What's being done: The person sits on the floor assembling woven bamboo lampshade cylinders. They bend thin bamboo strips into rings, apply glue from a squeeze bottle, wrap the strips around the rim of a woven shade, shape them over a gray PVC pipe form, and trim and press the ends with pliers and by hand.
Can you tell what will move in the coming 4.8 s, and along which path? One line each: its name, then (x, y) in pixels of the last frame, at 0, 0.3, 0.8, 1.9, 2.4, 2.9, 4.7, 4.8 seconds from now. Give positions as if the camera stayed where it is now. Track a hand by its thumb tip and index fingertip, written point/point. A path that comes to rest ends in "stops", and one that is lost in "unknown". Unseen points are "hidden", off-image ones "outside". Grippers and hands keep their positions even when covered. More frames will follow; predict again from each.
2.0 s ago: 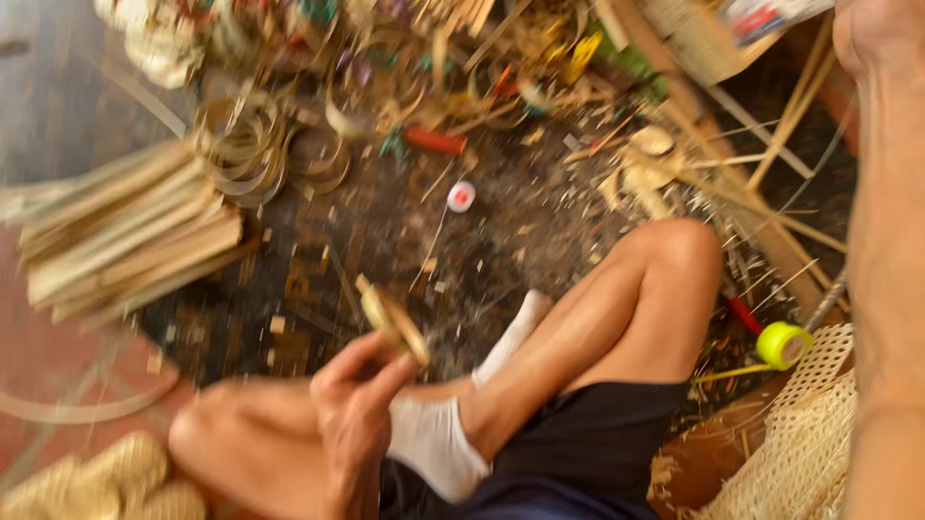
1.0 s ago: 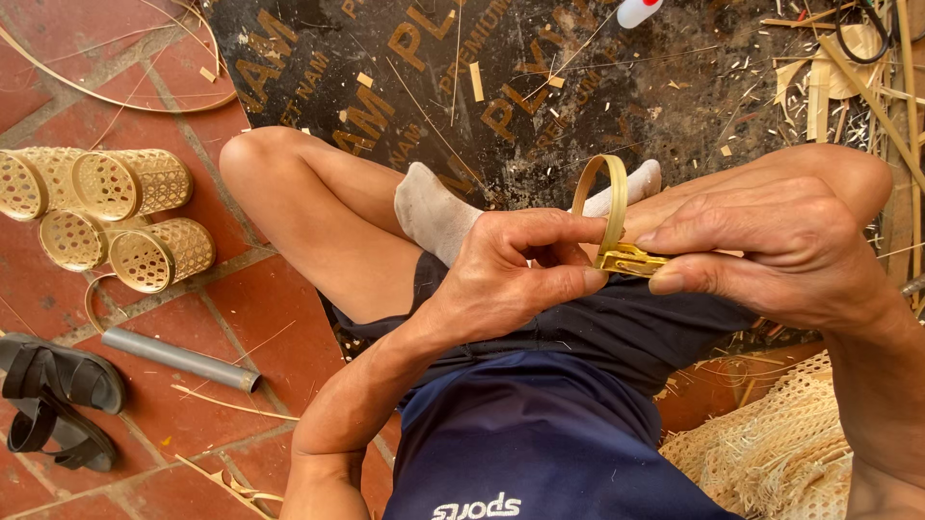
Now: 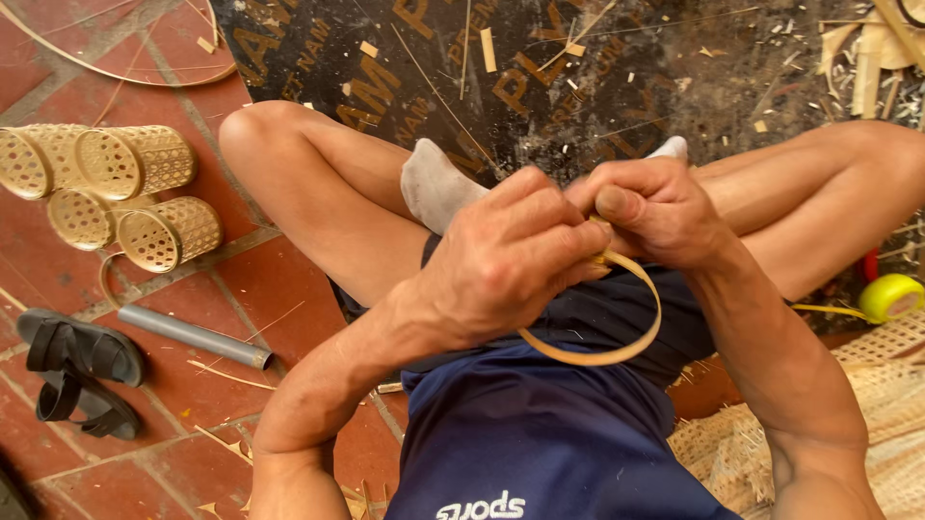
pale bamboo strip ring: (590, 306) (535, 257) (486, 245) (462, 135) hidden hidden hidden hidden
yellow clothespin: (565, 204) (513, 184) (461, 173) (451, 74) hidden hidden hidden hidden
left hand: (599, 269)/(606, 229) (523, 233)/(523, 191) (475, 218)/(472, 185) (376, 76)/(445, 42) (428, 73)/(433, 48) (439, 90)/(439, 66) (453, 92)/(452, 81) (457, 114)/(456, 99)
right hand: (614, 192)/(599, 209) (561, 225)/(566, 208) (567, 217)/(540, 210) (484, 93)/(479, 50) unknown

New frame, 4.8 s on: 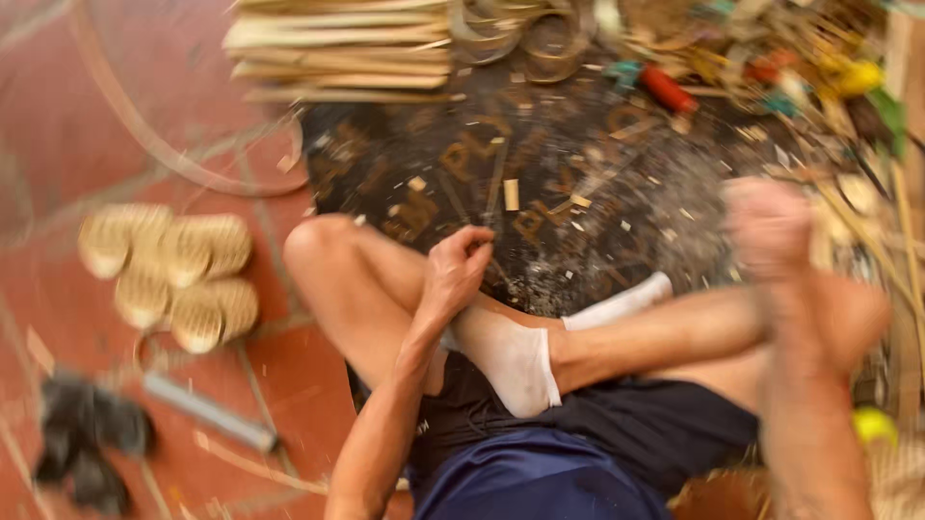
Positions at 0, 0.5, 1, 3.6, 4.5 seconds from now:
woven bamboo mesh piece: hidden hidden hidden (486, 210) (476, 236)
large metal scissors: (859, 148) (859, 148) (859, 148) outside (646, 298)
left hand: (487, 244)/(487, 231) (465, 323)/(465, 295) (454, 308)/(452, 272) (525, 223)/(577, 205) (523, 258)/(545, 203)
right hand: (727, 186)/(735, 185) outside outside outside (608, 325)/(605, 306)

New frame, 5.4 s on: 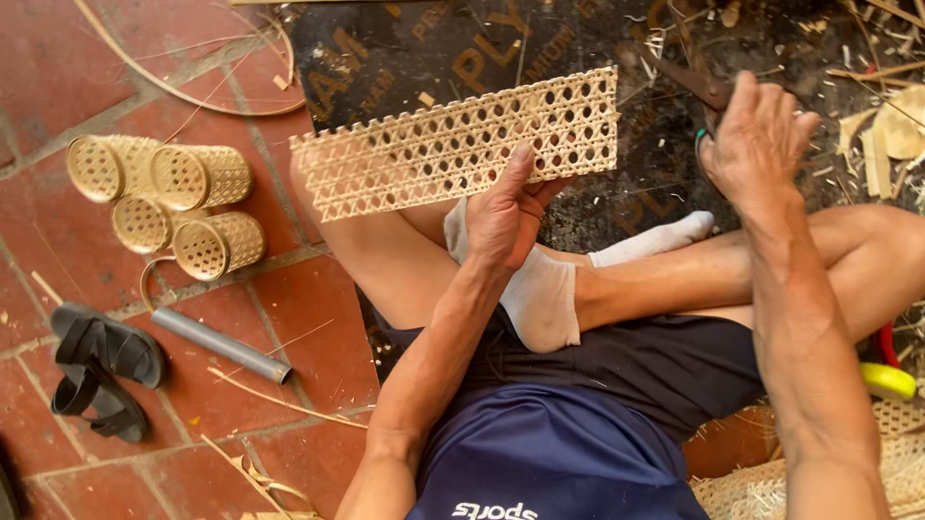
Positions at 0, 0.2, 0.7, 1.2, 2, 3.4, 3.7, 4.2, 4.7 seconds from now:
woven bamboo mesh piece: (460, 144) (467, 140) (569, 229) (507, 234) (509, 258) (465, 218) (481, 207) (505, 223) (481, 210)
large metal scissors: (714, 98) (694, 95) stops
tan bamboo ring: hidden hidden hidden hidden hidden outside (651, 54) (514, 221) (483, 226)
left hand: (519, 154)/(539, 137) (526, 148)/(544, 135) (419, 179)/(477, 165) (474, 202)/(475, 169) (516, 323)/(474, 210) (490, 258)/(436, 170) (505, 255)/(446, 163) (529, 252)/(465, 183) (509, 237)/(435, 174)
right hand: (704, 135)/(746, 70) (662, 148)/(703, 94) (660, 297)/(649, 279) (578, 297)/(576, 281) (545, 283)/(537, 248) outside (670, 36)/(665, 45) (539, 190)/(534, 183) (524, 214)/(528, 176)

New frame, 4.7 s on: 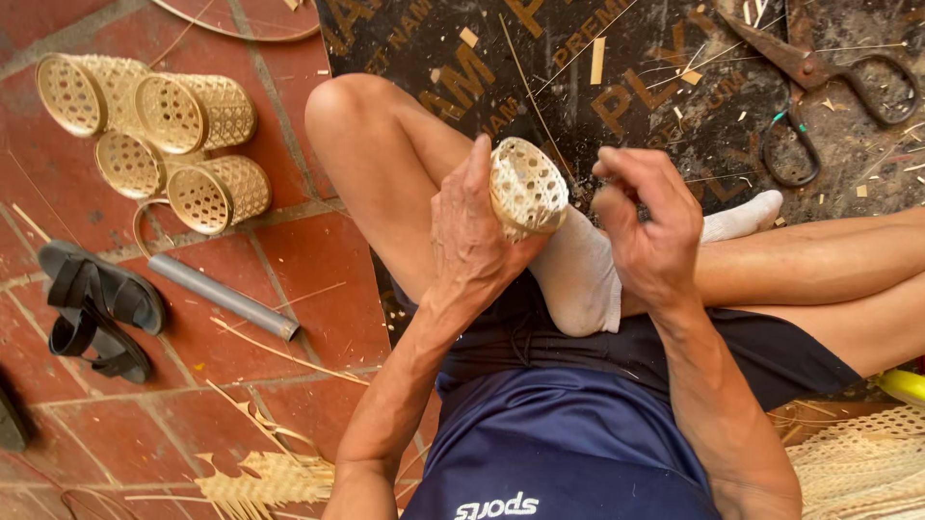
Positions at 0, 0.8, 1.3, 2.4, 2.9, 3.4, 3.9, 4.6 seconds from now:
woven bamboo mesh piece: (526, 188) (553, 219) (478, 162) (534, 180) (549, 207) (623, 172) (672, 248) (648, 279)
tan bamboo ring: (526, 207) (542, 214) (435, 162) (501, 184) (505, 195) (616, 158) (681, 231) (656, 265)
greenish bamboo ring: hidden hidden hidden (606, 160) (547, 204) (642, 186) (667, 269) (645, 295)
left hand: (551, 218)/(479, 143) (531, 248)/(541, 232) (453, 203)/(465, 170) (530, 240)/(530, 209) (516, 263)/(523, 228) (605, 211)/(589, 143) (626, 321)/(670, 158) (588, 325)/(659, 217)
right hand: (580, 201)/(589, 155) (569, 160)/(543, 131) outside (623, 159)/(620, 132) (635, 186)/(614, 162) (682, 234)/(723, 133) (689, 310)/(733, 188) (673, 333)/(725, 233)

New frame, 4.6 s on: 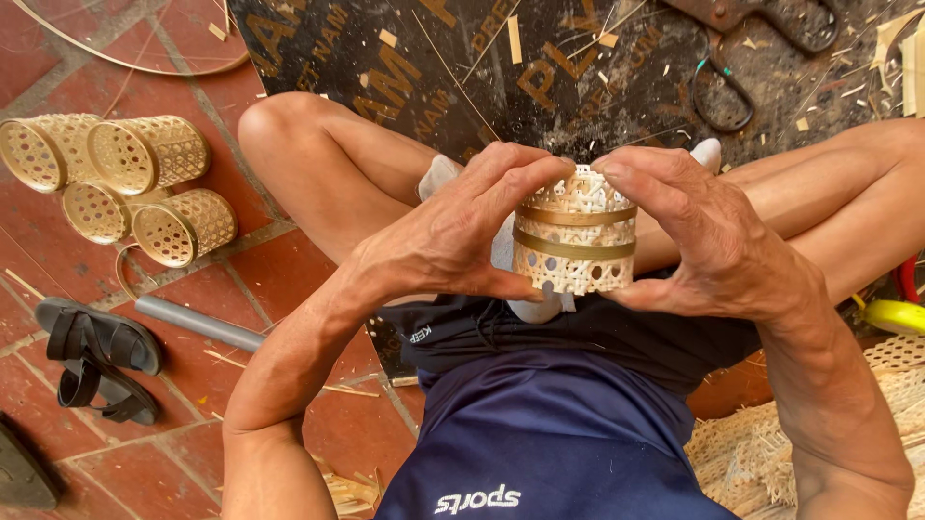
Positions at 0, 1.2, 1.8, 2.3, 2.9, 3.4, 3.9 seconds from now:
woven bamboo mesh piece: (574, 231) (556, 31) (558, 42) (562, 51) (571, 61) (568, 83) (571, 81)
greenish bamboo ring: (574, 247) (555, 34) (558, 45) (562, 52) (571, 62) hidden hidden
left hand: (527, 287)/(561, 165) (504, 40)/(485, 7) (517, 37)/(520, 26) (527, 42)/(515, 46) (530, 30)/(523, 58) (544, 83)/(540, 55) (555, 84)/(544, 55)
right hand: (614, 283)/(622, 169) (670, 10)/outside (598, 2)/outside (594, 5)/(592, 2) (600, 29)/(601, 33) (610, 61)/(610, 74) (597, 77)/(602, 85)

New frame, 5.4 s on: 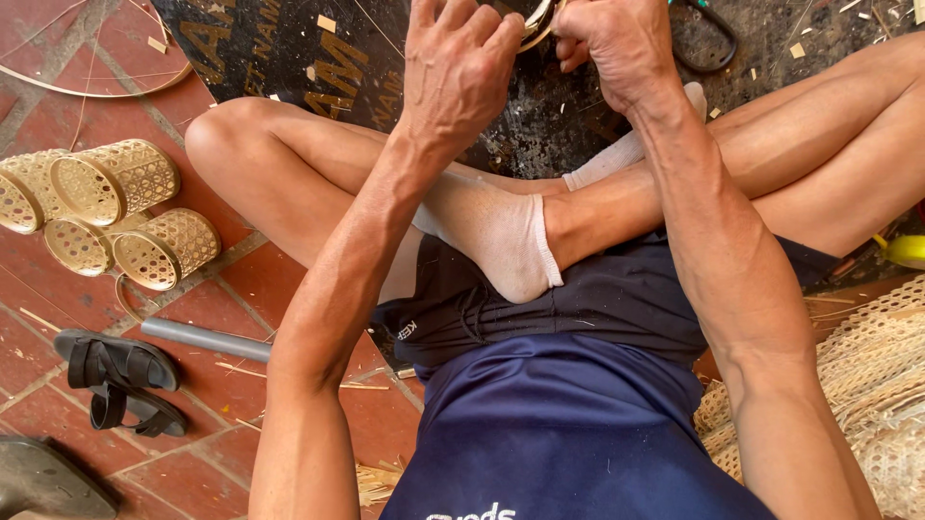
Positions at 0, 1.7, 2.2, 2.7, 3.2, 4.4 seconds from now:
woven bamboo mesh piece: (532, 20) outside (516, 9) outside outside outside
left hand: (510, 38)/(506, 35) (491, 62)/(489, 9) (490, 54)/(477, 54) (450, 21)/outside (475, 10)/(461, 0) outside
right hand: (554, 19)/(557, 18) (560, 6)/outside (567, 21)/(566, 23) outside outside outside

